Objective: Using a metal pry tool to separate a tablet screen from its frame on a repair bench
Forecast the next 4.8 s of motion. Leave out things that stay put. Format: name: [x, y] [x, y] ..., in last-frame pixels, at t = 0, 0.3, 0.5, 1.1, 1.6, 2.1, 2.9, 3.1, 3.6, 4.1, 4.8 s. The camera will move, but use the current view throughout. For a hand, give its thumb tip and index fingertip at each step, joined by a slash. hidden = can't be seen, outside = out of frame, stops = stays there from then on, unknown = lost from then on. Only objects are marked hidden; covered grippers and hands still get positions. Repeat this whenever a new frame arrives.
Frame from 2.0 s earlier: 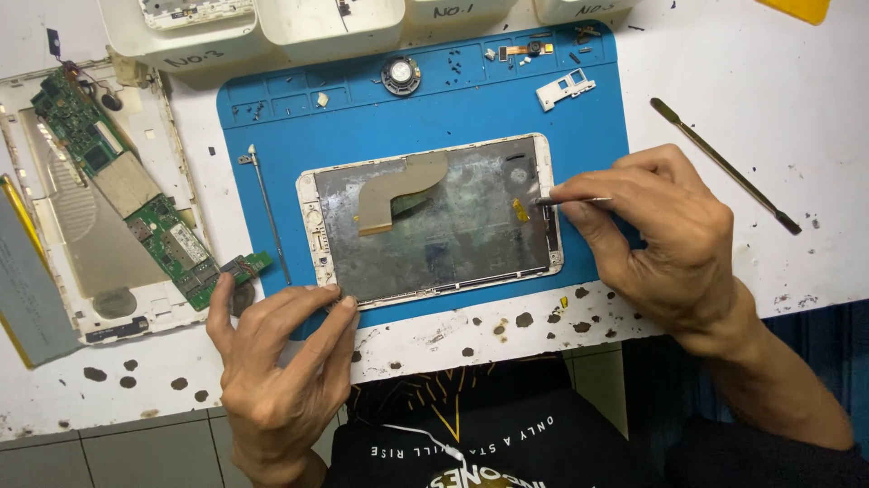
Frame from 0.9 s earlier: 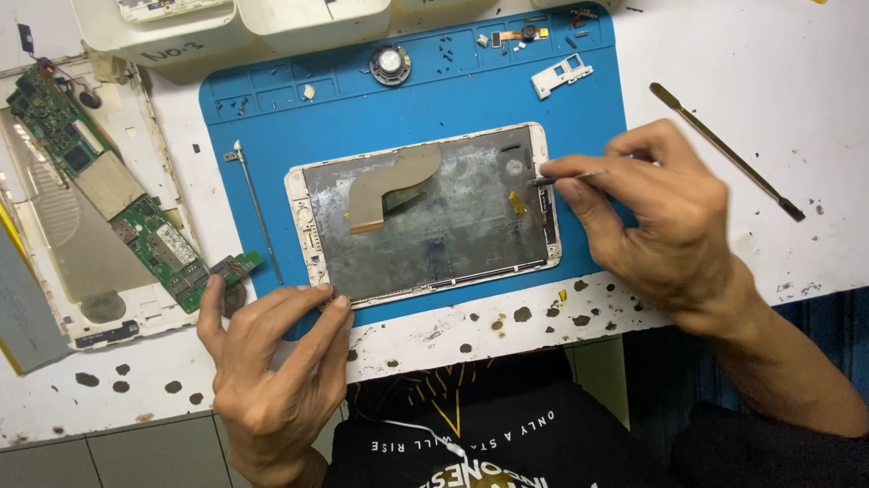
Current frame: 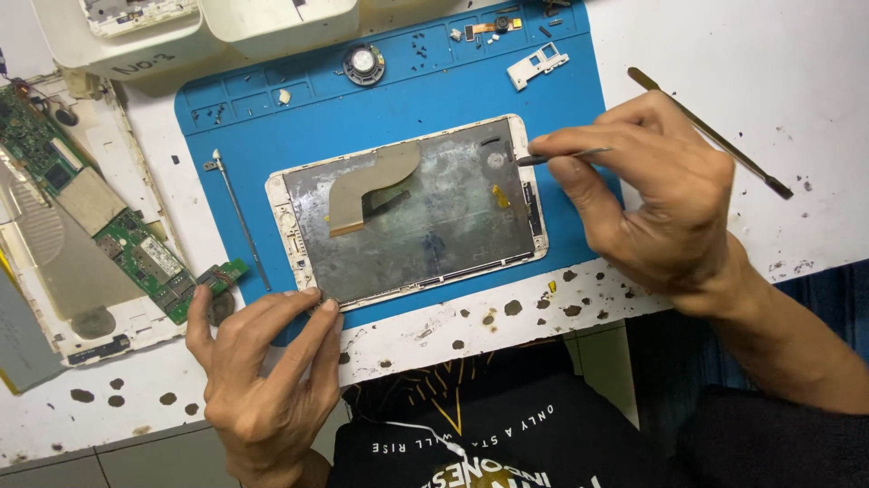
small metal pry tool with dark flat tip: [562, 156] [544, 152] [565, 143] [573, 116] [542, 115] [535, 118] [564, 122] [561, 117] [553, 134] [559, 128] [562, 131]
right hand: [552, 154]/[544, 145] [535, 153]/[529, 153] [556, 141]/[549, 133] [571, 119]/[562, 110] [533, 122]/[533, 114] [519, 125]/[520, 117] [563, 118]/[559, 107] [557, 120]/[550, 104] [544, 142]/[533, 130] [555, 140]/[553, 121] [569, 137]/[559, 120]

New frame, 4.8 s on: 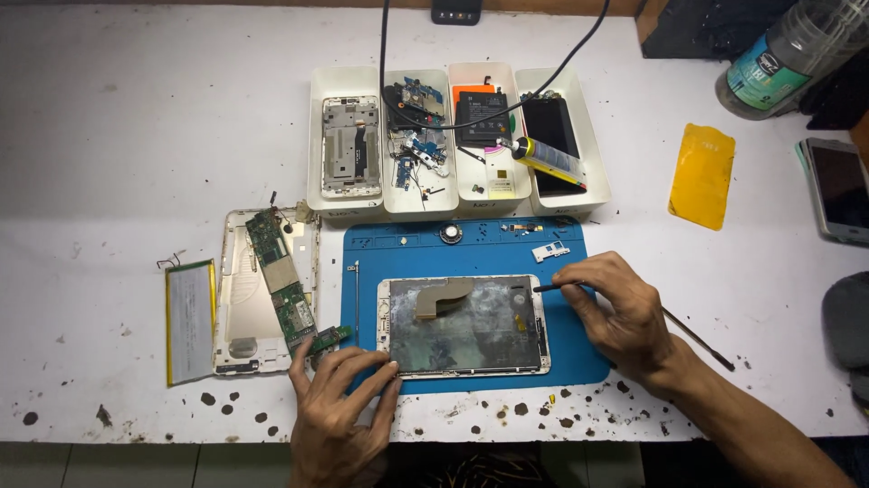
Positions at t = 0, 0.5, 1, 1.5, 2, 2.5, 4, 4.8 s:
small metal pry tool with dark flat tip: [559, 286] [556, 290] [553, 296] [562, 292] [569, 283] [558, 269] [562, 276] [549, 268]
left hand: [401, 382]/[398, 368] [402, 380]/[399, 369] [401, 381]/[399, 366] [409, 379]/[400, 367] [410, 363]/[401, 355] stops
right hand: [563, 290]/[558, 279] [557, 294]/[550, 283] [552, 301]/[551, 288] [566, 295]/[561, 287] [571, 282]/[573, 278] [557, 271]/[558, 256] [558, 276]/[553, 270] [548, 274]/[543, 266]

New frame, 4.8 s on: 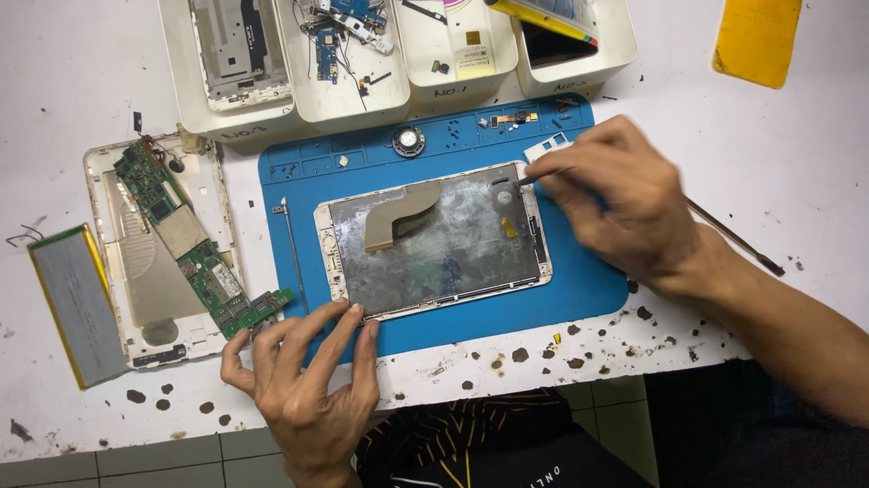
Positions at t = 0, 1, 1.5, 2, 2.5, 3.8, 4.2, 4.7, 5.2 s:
small metal pry tool with dark flat tip: [546, 175] [531, 162] [528, 156] [532, 148] [515, 156] [523, 147] [521, 151] [533, 149] [515, 157]
right hand: [545, 184]/[537, 173] [521, 173]/[515, 165] [518, 161]/[512, 150] [529, 149]/[527, 141] [507, 167]/[505, 155] [517, 151]/[510, 142] [513, 152]/[506, 146] [524, 149]/[518, 144] [514, 162]/[510, 147]

